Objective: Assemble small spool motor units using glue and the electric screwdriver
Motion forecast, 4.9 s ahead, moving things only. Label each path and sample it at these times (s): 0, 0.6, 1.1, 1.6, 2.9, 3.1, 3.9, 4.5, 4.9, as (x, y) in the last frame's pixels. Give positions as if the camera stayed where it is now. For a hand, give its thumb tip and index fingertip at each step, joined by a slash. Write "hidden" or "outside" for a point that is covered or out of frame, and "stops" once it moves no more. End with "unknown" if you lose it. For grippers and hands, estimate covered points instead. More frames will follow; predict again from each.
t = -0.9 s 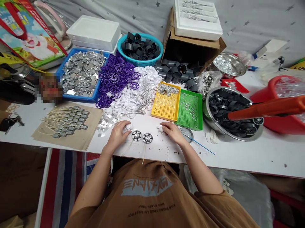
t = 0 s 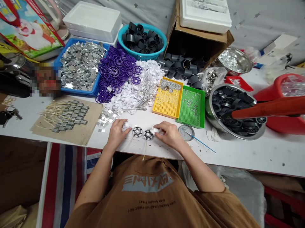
black spoked spool core with string: (137, 132) (137, 132) (137, 134) (134, 133) (144, 125) (147, 122) stops
black spoked spool core with string: (148, 135) (147, 135) (147, 135) hidden (154, 126) (157, 125) stops
white folded ribbon piece: (126, 126) (128, 127) (137, 132) (134, 132) (144, 124) (147, 121) stops
white folded ribbon piece: (155, 130) (146, 132) (146, 133) hidden (154, 126) (157, 124) stops
dark gray cylindrical housing: hidden hidden hidden hidden hidden hidden hidden (121, 128) (116, 138)
dark gray cylindrical housing: hidden hidden hidden hidden hidden hidden (199, 68) (145, 128) (135, 137)
left hand: (130, 127)/(128, 121) (130, 127)/(127, 122) (140, 137)/(141, 129) (139, 135)/(138, 125) (148, 125)/(146, 115) (158, 106)/(158, 100) (183, 77)/(181, 75) (121, 129)/(119, 122) (109, 138)/(117, 129)
right hand: (156, 132)/(154, 128) (149, 136)/(148, 138) (150, 136)/(144, 135) (137, 134)/(137, 134) (161, 126)/(154, 117) (175, 98)/(173, 92) (192, 74)/(198, 71) (139, 128)/(138, 119) (131, 144)/(131, 128)

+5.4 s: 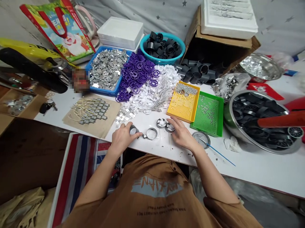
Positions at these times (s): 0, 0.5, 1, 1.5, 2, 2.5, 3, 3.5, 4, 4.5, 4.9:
black spoked spool core with string: (170, 127) (172, 131) (172, 133) (170, 137) (161, 135) (150, 134) (143, 140) (154, 141) (155, 143) (160, 145) (161, 144)
white folded ribbon piece: (170, 126) (172, 131) (172, 132) (169, 135) (157, 134) (146, 133) (143, 140) (155, 140) (159, 143) hidden hidden
dark gray cylindrical housing: (134, 132) (137, 134) (139, 137) (146, 137) (146, 137) (143, 140) (141, 143) (145, 142) (148, 143) (160, 145) (162, 144)
left hand: (141, 133)/(133, 125) (139, 137)/(141, 126) (134, 143)/(140, 126) (148, 141)/(148, 129) (148, 142)/(149, 131) (145, 142)/(145, 132) (145, 143)/(145, 131) (152, 147)/(151, 134) (151, 150)/(151, 135) (171, 156)/(166, 137) (173, 152)/(167, 137)
right hand: (175, 133)/(166, 120) (172, 137)/(170, 123) (172, 138)/(172, 125) (171, 144)/(170, 128) (165, 140)/(156, 129) (154, 138)/(147, 130) (149, 145)/(138, 133) (155, 145)/(146, 136) (158, 149)/(153, 137) (162, 158)/(158, 143) (163, 157)/(162, 147)

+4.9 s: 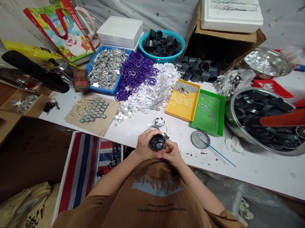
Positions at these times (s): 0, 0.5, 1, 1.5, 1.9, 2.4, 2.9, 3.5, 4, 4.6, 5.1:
black spoked spool core with string: (157, 142) (162, 147) (163, 142) (163, 146) (162, 142) (160, 143) (148, 135) (142, 134) (142, 136) (139, 132) (144, 137)
white folded ribbon piece: hidden hidden hidden hidden (166, 151) (163, 151) (149, 143) (143, 143) (141, 139) (138, 135) hidden
dark gray cylindrical housing: (157, 142) (163, 146) (163, 141) (164, 145) (160, 139) (160, 140) (147, 131) (140, 132) (140, 135) (138, 131) (143, 136)
dark gray cylindrical housing: (154, 129) (154, 129) (154, 129) (154, 129) (154, 129) (154, 129) (154, 129) (154, 129) (154, 129) (152, 130) (152, 134)
left hand: (167, 150)/(162, 135) (170, 157)/(167, 141) (170, 152)/(164, 135) (171, 156)/(165, 141) (151, 134)/(161, 130) (149, 133)/(155, 125) (148, 146)/(146, 123) (143, 145)/(142, 125) (143, 143)/(142, 129) (140, 137)/(137, 129) (146, 142)/(143, 131)
right hand: (158, 156)/(159, 146) (161, 161)/(161, 150) (162, 155)/(161, 142) (162, 160)/(162, 148) (168, 159)/(162, 133) (159, 161)/(157, 128) (147, 149)/(153, 122) (144, 147)/(148, 124) (147, 144)/(148, 129) (151, 134)/(151, 121) (156, 139)/(151, 128)

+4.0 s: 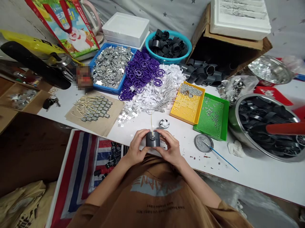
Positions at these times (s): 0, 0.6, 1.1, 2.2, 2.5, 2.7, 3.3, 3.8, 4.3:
black spoked spool core with string: (164, 124) (164, 124) (164, 124) (172, 130) (184, 134) (201, 136) (187, 135) (183, 139) (175, 143)
black spoked spool core with string: (153, 139) (146, 135) (152, 140) (146, 130) (152, 126) stops
white folded ribbon piece: (164, 123) (164, 123) (164, 123) (172, 129) (184, 133) (201, 134) (184, 133) (181, 137) (175, 141)
white folded ribbon piece: (149, 142) (145, 137) hidden (145, 130) (149, 127) (152, 125) stops
dark gray cylindrical housing: (153, 139) (147, 134) (153, 140) (147, 130) (154, 126) stops
dark gray cylindrical housing: (161, 130) (159, 133) (159, 137) (159, 133) (160, 132) (167, 134) (170, 139) (169, 141) (169, 144)
left hand: (150, 145)/(150, 131) (145, 139)/(142, 131) (152, 145)/(150, 133) (149, 137)/(146, 128) (161, 138)/(164, 127) (168, 139)/(171, 127) (172, 144)/(172, 132) (173, 149)/(172, 137) (175, 153)/(174, 135)
right hand: (154, 147)/(156, 132) (159, 137)/(158, 124) (163, 142)/(159, 131) (172, 136)/(169, 122) (182, 139)/(183, 126) (197, 142)/(201, 128) (186, 140)/(184, 126) (187, 143)/(180, 131) (180, 147)/(174, 134)

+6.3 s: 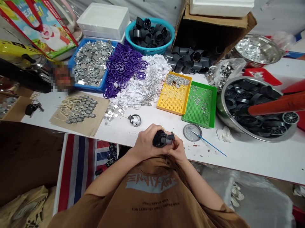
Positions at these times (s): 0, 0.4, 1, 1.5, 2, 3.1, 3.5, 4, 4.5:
black spoked spool core with string: (163, 139) (165, 139) (163, 139) (159, 136) (158, 138) (164, 129) (161, 120) (161, 113) (161, 113)
black spoked spool core with string: (135, 120) (135, 120) (135, 120) (135, 120) (135, 120) (135, 120) (143, 122) (150, 115) (150, 115)
white folded ribbon piece: hidden hidden hidden (159, 145) (157, 149) (164, 130) (160, 120) (161, 113) (161, 113)
white folded ribbon piece: (135, 120) (135, 120) (135, 120) (135, 120) (135, 120) (135, 120) (143, 122) (150, 115) (150, 115)
dark gray cylindrical housing: (135, 121) (135, 121) (135, 121) (135, 121) (135, 121) (135, 121) (144, 121) (150, 115) (150, 115)
dark gray cylindrical housing: (162, 139) (165, 139) (162, 137) (159, 133) (158, 137) (164, 129) (160, 120) (161, 114) (161, 114)
left hand: (172, 146)/(164, 133) (174, 144)/(167, 136) (168, 140)/(164, 132) (157, 144)/(155, 121) (153, 148)/(153, 124) (152, 137)/(150, 124) (142, 124)/(146, 114) (140, 120)/(141, 113) (141, 105)/(144, 103)
right hand: (165, 151)/(163, 135) (167, 150)/(168, 146) (168, 150)/(164, 137) (156, 148)/(163, 122) (156, 153)/(163, 126) (163, 128)/(162, 123) (159, 126)/(158, 112) (176, 93)/(173, 91) (170, 92)/(167, 91)

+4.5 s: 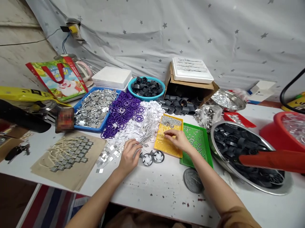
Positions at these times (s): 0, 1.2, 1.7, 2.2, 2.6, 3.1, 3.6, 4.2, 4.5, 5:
black spoked spool core with string: (147, 160) (147, 160) (147, 160) (147, 160) (147, 160) (147, 160) (147, 160) (146, 174) stops
white folded ribbon piece: (147, 159) (147, 159) (147, 159) (147, 159) (147, 159) (147, 159) (147, 159) (146, 173) stops
dark gray cylindrical housing: (147, 160) (147, 160) (147, 160) (147, 160) (147, 160) (147, 160) (147, 160) (146, 174) stops
black round spoked cap: hidden hidden hidden hidden hidden (195, 183) (167, 173) (164, 181) (161, 187) (159, 191)
black round spoked cap: hidden hidden hidden hidden hidden (209, 198) (179, 190) (170, 196) stops
left hand: (139, 150)/(142, 148) (138, 156)/(141, 156) (142, 162)/(145, 161) (156, 176)/(159, 175) (156, 180)/(159, 178) (148, 172)/(145, 158) (147, 170)/(144, 155) (150, 180)/(147, 166) (159, 200)/(155, 180) (150, 190)/(145, 172)
right hand: (166, 135)/(163, 134) (171, 122)/(170, 119) (285, 180)/(279, 173) (241, 167)/(248, 157) (245, 168)/(247, 156) (195, 194)/(197, 178) (164, 193)/(169, 168) (162, 191)/(163, 169) (158, 201)/(159, 176) (158, 203)/(159, 182)

